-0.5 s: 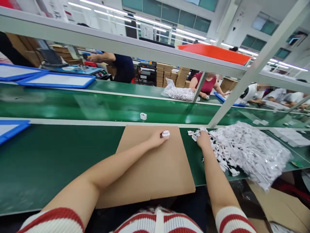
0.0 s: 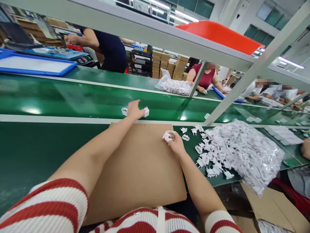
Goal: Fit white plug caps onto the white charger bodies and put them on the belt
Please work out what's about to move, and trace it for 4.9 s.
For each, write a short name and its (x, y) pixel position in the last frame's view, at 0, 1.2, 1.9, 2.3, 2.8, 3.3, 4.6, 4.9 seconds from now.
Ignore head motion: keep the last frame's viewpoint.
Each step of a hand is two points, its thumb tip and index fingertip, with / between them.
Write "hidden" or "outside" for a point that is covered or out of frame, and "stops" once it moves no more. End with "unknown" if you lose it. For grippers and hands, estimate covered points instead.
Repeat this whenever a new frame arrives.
white charger body: (125, 111) (152, 147) (149, 148) (148, 149) (146, 149) (149, 149) hidden (88, 116)
white plug cap: (168, 137) (157, 147) (149, 149) (146, 150) (147, 149) (149, 148) hidden (86, 112)
white charger body: (207, 116) (207, 116) (207, 116) (207, 116) (207, 116) (207, 116) (207, 116) (167, 116)
left hand: (143, 111)/(140, 102) (155, 151)/(157, 145) (157, 150)/(156, 146) (157, 150)/(153, 150) (157, 150)/(153, 150) (155, 150)/(156, 142) (148, 112)/(140, 99) (164, 119)/(167, 113)
right hand: (164, 138)/(166, 133) (158, 143)/(159, 139) (157, 143)/(159, 141) (155, 145)/(151, 144) (158, 146)/(155, 147) (159, 148)/(155, 148) unknown

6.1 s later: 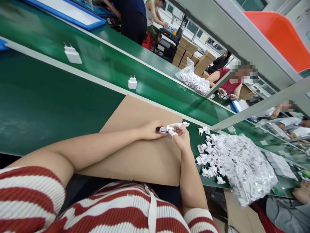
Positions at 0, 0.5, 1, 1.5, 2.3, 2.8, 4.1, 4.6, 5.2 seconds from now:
white charger body: (164, 130) (162, 130) (163, 131) (169, 128) (164, 97) (109, 73) stops
white plug cap: (171, 131) (164, 129) (165, 128) (185, 129) (186, 98) hidden (85, 50) stops
left hand: (166, 135)/(163, 132) (165, 135)/(162, 132) (165, 135)/(161, 132) (168, 130)/(167, 123) (170, 98)/(166, 90) (168, 102)/(170, 96) unknown
right hand: (169, 130)/(170, 126) (168, 131)/(163, 128) (169, 131)/(164, 131) (175, 126)/(181, 120) (171, 128)/(179, 123) (172, 128)/(179, 123) (172, 127)/(181, 127) (171, 127)/(181, 127) (178, 128)/(180, 126)

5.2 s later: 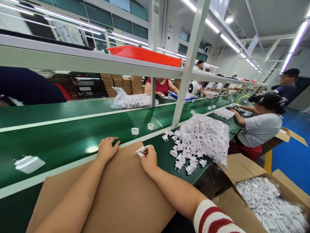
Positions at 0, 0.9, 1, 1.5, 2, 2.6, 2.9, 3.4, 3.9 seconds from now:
white charger body: (135, 131) (125, 136) (126, 143) (124, 171) (117, 177) (120, 180) (95, 152) (69, 154) (69, 154)
white plug cap: (143, 150) (142, 149) (141, 149) (129, 167) (117, 176) (119, 177) (94, 148) (65, 150) (65, 150)
white charger body: (151, 126) (151, 126) (151, 126) (151, 126) (151, 126) (151, 126) (151, 126) (107, 139) (121, 156)
white plug cap: hidden hidden hidden hidden hidden hidden hidden (153, 137) (143, 150)
left hand: (119, 141)/(118, 139) (128, 138)/(126, 135) (129, 145)/(127, 142) (132, 173)/(128, 168) (132, 172)/(128, 170) (132, 172)/(130, 165) (109, 150)/(104, 145) (107, 143)/(106, 130) (123, 157)/(125, 150)
right hand: (141, 153)/(142, 150) (140, 146)/(142, 145) (139, 147)/(141, 146) (130, 162)/(131, 158) (134, 166)/(125, 169) unknown

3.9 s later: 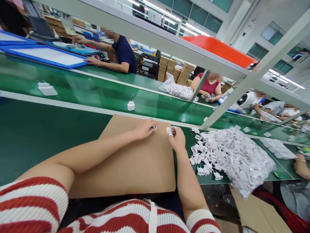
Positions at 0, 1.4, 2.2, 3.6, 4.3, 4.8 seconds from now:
white charger body: (154, 127) (148, 137) (151, 138) (143, 125) (158, 135) (143, 102)
white plug cap: (170, 131) (130, 132) (152, 131) (127, 123) (160, 129) (143, 97)
left hand: (154, 129)/(158, 124) (154, 142)/(151, 140) (150, 133)/(151, 137) (152, 135)/(156, 125) (151, 134)/(148, 130) (146, 109)/(144, 102)
right hand: (170, 133)/(170, 129) (157, 138)/(152, 139) (157, 139)/(152, 137) (153, 135)/(156, 126) (154, 139)/(156, 125) (186, 131)/(190, 129)

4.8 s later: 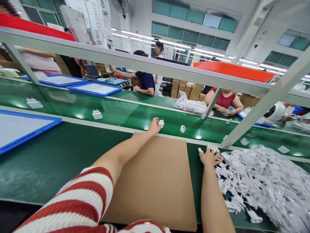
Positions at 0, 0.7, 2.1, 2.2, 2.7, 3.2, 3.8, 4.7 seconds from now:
white charger body: (161, 124) (124, 125) stops
white plug cap: (161, 121) (123, 123) stops
white charger body: (183, 129) (177, 127) (154, 155) (154, 154) (152, 156) (150, 157) (145, 156) (142, 156)
white plug cap: hidden (194, 146) (169, 153) (167, 153) (165, 154) (161, 155) (149, 155) (147, 155)
left hand: (161, 127)/(159, 120) (178, 133)/(179, 124) (165, 159)/(165, 154) (166, 159)/(165, 154) (165, 163)/(167, 150) (165, 164)/(164, 156) (167, 162)/(163, 160) (167, 163)/(162, 161)
right hand: (203, 149)/(207, 148) (198, 151)/(196, 146) (178, 153)/(174, 145) (179, 156)/(174, 148) (172, 153)/(173, 150) (171, 152)/(171, 151) (168, 158)/(164, 156) (169, 159)/(165, 157)

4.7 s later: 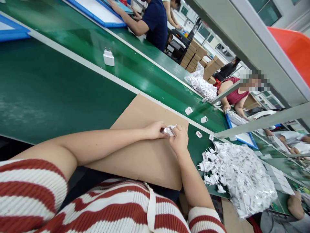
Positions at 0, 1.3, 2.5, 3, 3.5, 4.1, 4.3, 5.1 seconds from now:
white charger body: (166, 131) (171, 96) (143, 77) stops
white plug cap: (170, 131) (174, 94) (145, 72) stops
white charger body: (188, 111) (188, 111) (174, 134) (172, 133) (173, 134) (176, 120) (182, 105) (171, 99)
white plug cap: (199, 134) (196, 136) (176, 132) (173, 132) (173, 131) (177, 117) (183, 103) (173, 96)
white charger body: (204, 120) (204, 120) (204, 120) (204, 120) (204, 120) (204, 120) (204, 120) (177, 96)
white charger body: hidden hidden (217, 130) (217, 130) (217, 130) (217, 130) (204, 119) (190, 124)
left hand: (169, 137)/(164, 134) (165, 100)/(164, 95) (173, 137)/(168, 133) (172, 137)/(168, 133) (172, 137)/(167, 134) (175, 124)/(175, 120) (179, 108)/(180, 105) (162, 99)/(163, 94)
right hand: (173, 135)/(168, 132) (194, 135)/(196, 133) (175, 134)/(171, 129) (174, 135)/(169, 130) (175, 134)/(171, 133) (185, 124)/(190, 119) (193, 121)/(200, 120) (184, 121)/(180, 122)

